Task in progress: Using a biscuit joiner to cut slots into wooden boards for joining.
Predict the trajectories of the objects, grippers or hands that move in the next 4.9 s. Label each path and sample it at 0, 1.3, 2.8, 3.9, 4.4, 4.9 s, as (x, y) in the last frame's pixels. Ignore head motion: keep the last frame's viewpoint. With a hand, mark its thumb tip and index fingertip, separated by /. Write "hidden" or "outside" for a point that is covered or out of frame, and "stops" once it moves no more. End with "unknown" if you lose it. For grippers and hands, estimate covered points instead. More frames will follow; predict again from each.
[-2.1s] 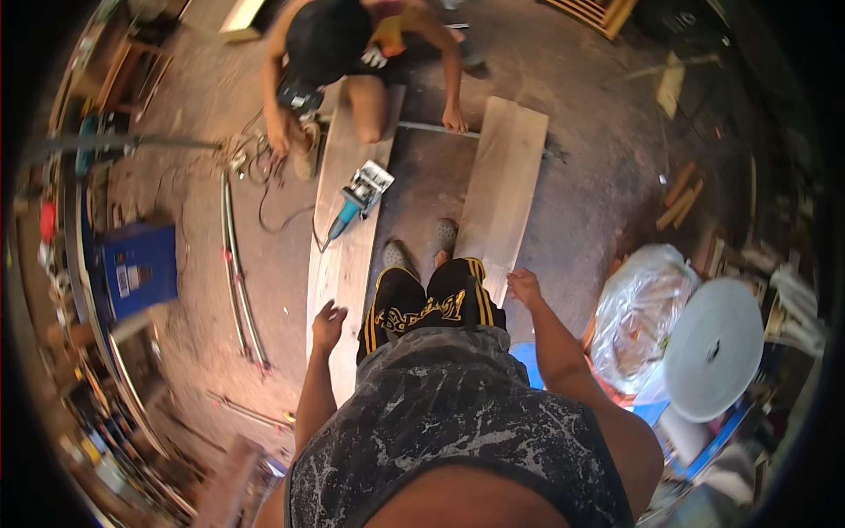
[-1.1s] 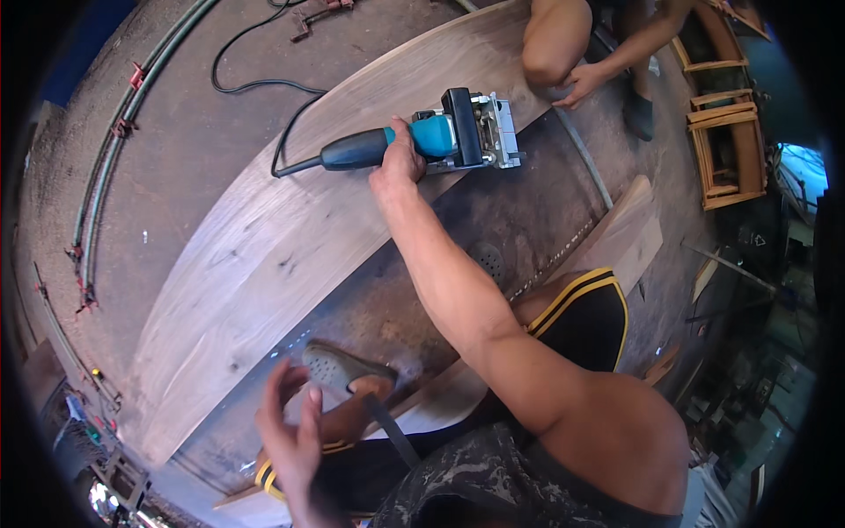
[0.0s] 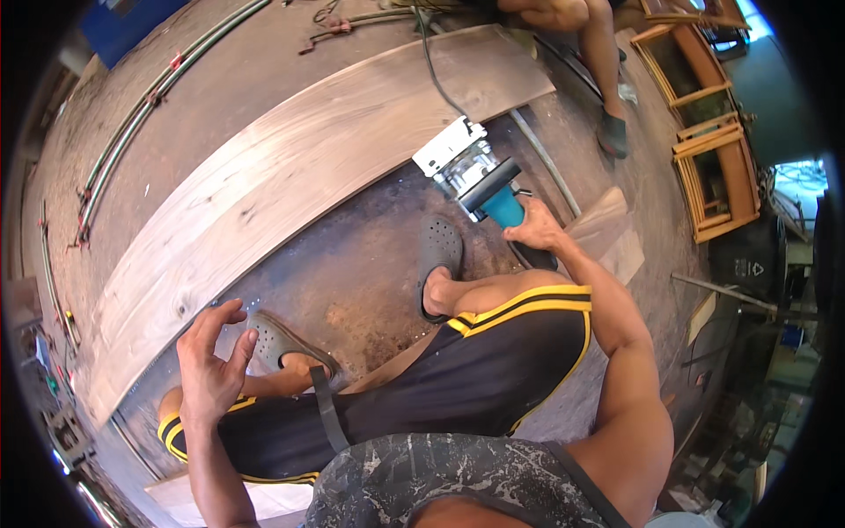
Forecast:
teal and silver biscuit joiner: (483, 187) (469, 170) (472, 169) (454, 182) (459, 174) (449, 153)
left hand: (254, 333)/(239, 302) (274, 254)/(256, 236) (269, 252)/(253, 240) (330, 294)/(332, 289) (252, 235)/(259, 233) (269, 227)/(275, 232)
right hand: (506, 231)/(513, 213) (478, 197)/(489, 198) (476, 195)/(485, 195) (452, 217)/(467, 216) (455, 207)/(468, 201) (449, 187)/(461, 185)

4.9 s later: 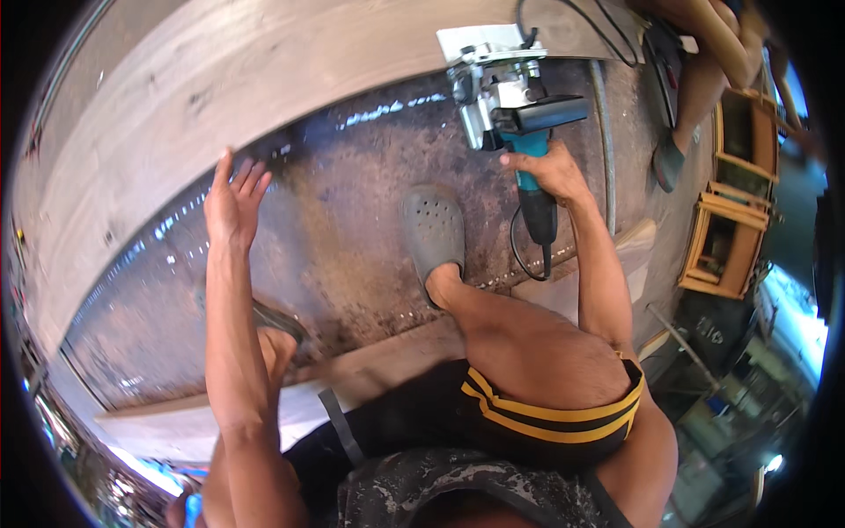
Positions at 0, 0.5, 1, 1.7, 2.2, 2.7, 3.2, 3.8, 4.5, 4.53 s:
teal and silver biscuit joiner: (520, 117) (523, 117) (524, 114) (517, 120) (506, 125) (433, 52) (389, 32) outside (350, 8) (357, 10)
left hand: (228, 154)/(236, 154) (385, 226)/(362, 212) (363, 214)/(344, 200) (386, 216)/(366, 200) (413, 211)/(392, 193) (285, 132)/(278, 125) (318, 139)/(307, 130) (186, 190)/(181, 178) (234, 13)/(219, 38) (239, 10)/(224, 39)
right hand: (501, 161)/(512, 159) (509, 151)/(518, 147) (510, 154)/(519, 151) (502, 160)/(513, 154) (497, 180)/(504, 169) (458, 109)/(465, 87) (403, 79)/(422, 62) (452, 44)/outside (332, 65)/(341, 86) (325, 64)/(334, 89)

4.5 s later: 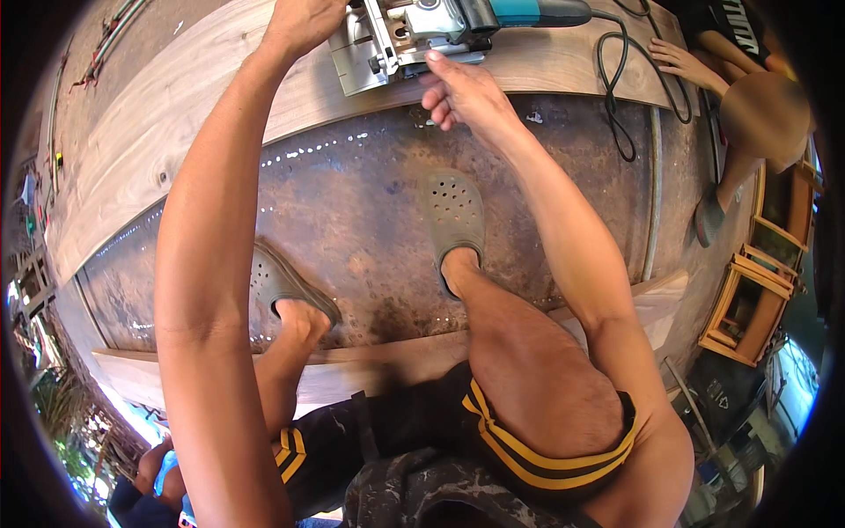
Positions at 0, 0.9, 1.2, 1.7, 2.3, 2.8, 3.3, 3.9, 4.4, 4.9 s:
left hand: outside/(328, 10) (375, 48)/(360, 50) (386, 61)/(374, 58) (391, 66)/(380, 59) (388, 74)/(380, 56) (386, 75)/(377, 54) (377, 61)/(365, 49) (358, 35)/(347, 34) (380, 75)/(366, 58) (385, 73)/(376, 59)
right hand: (430, 58)/(430, 84) (420, 59)/(424, 83) (419, 62)/(421, 81) (421, 62)/(430, 80) (425, 59)/(430, 79) (440, 52)/(425, 77) (429, 57)/(431, 85) (459, 56)/(437, 85) (474, 100)/(456, 121) (479, 98)/(462, 116)

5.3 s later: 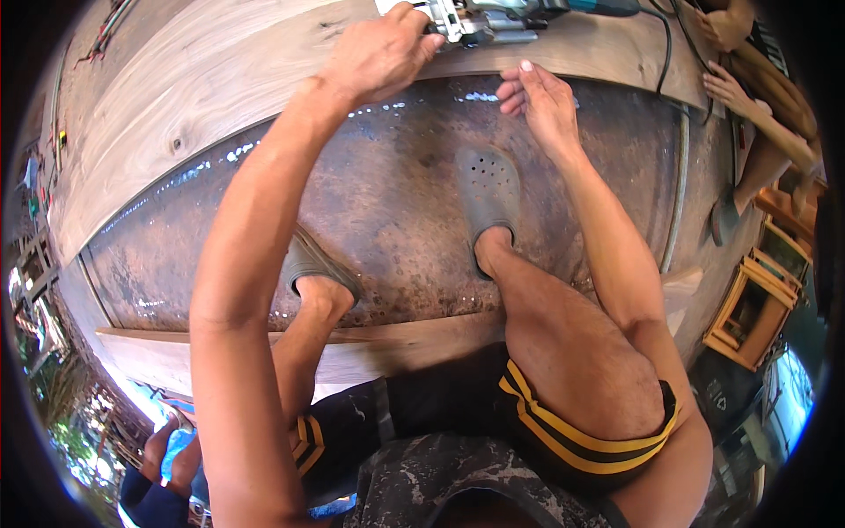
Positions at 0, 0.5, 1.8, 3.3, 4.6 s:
teal and silver biscuit joiner: (536, 7) (461, 41) (490, 21) outside outside
right hand: (523, 63)/(502, 78) (506, 58)/(488, 74) (461, 45)/(462, 51) (492, 29)/(457, 46) (530, 36)/(518, 36)

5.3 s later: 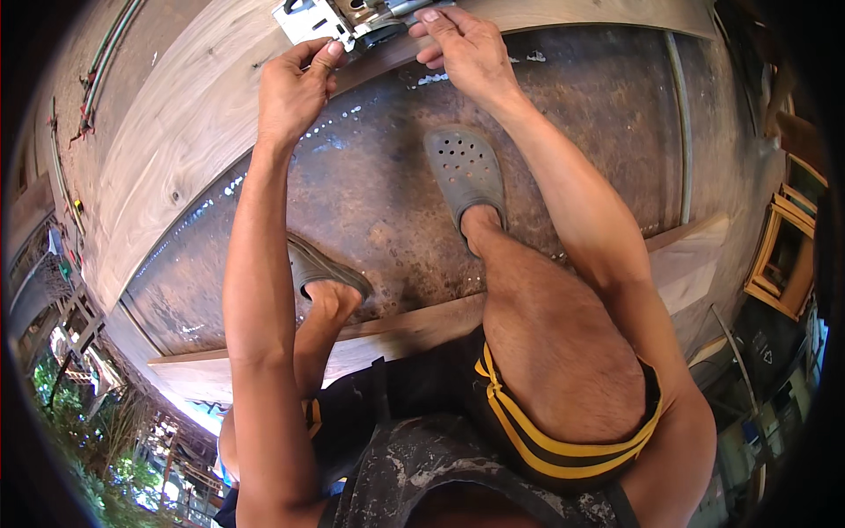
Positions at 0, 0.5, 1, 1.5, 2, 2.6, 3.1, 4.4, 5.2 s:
teal and silver biscuit joiner: (403, 3) (396, 12) (403, 9) (406, 4) (559, 122) (570, 87) (577, 82) (569, 89) (566, 93)
left hand: (343, 45)/(339, 49) (341, 45)/(331, 47) (338, 45)/(332, 65) (320, 62)/(329, 63) (471, 50)/(476, 48) (388, 127)/(397, 113) (377, 139)/(382, 124) (416, 140)/(416, 126) (454, 113)/(448, 99)

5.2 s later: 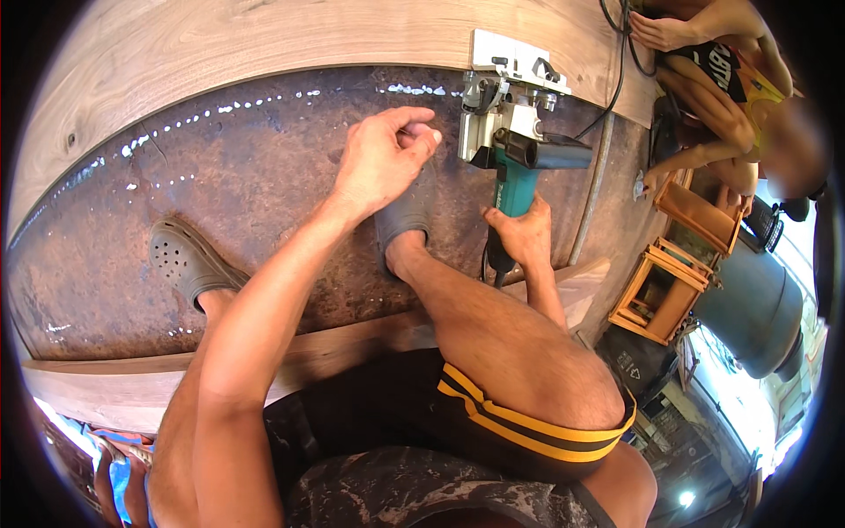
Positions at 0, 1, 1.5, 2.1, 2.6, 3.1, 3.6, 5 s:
teal and silver biscuit joiner: (520, 143) (522, 141) (522, 142) (515, 143) (509, 148) (501, 144) (497, 143) (500, 134)
left hand: (435, 134)/(425, 117) (432, 167)/(424, 146) (436, 169)/(427, 148) (466, 104)/(451, 77) (577, 72)/(532, 74) (549, 95)/(522, 63) (537, 102)/(515, 64) (533, 80)/(522, 38)
right hand: (490, 207)/(506, 200) (491, 209)/(508, 200) (492, 209)/(509, 201) (488, 209)/(507, 196) (482, 213)/(507, 198) (482, 212)/(506, 198) (478, 215)/(499, 201) (471, 212)/(490, 187)

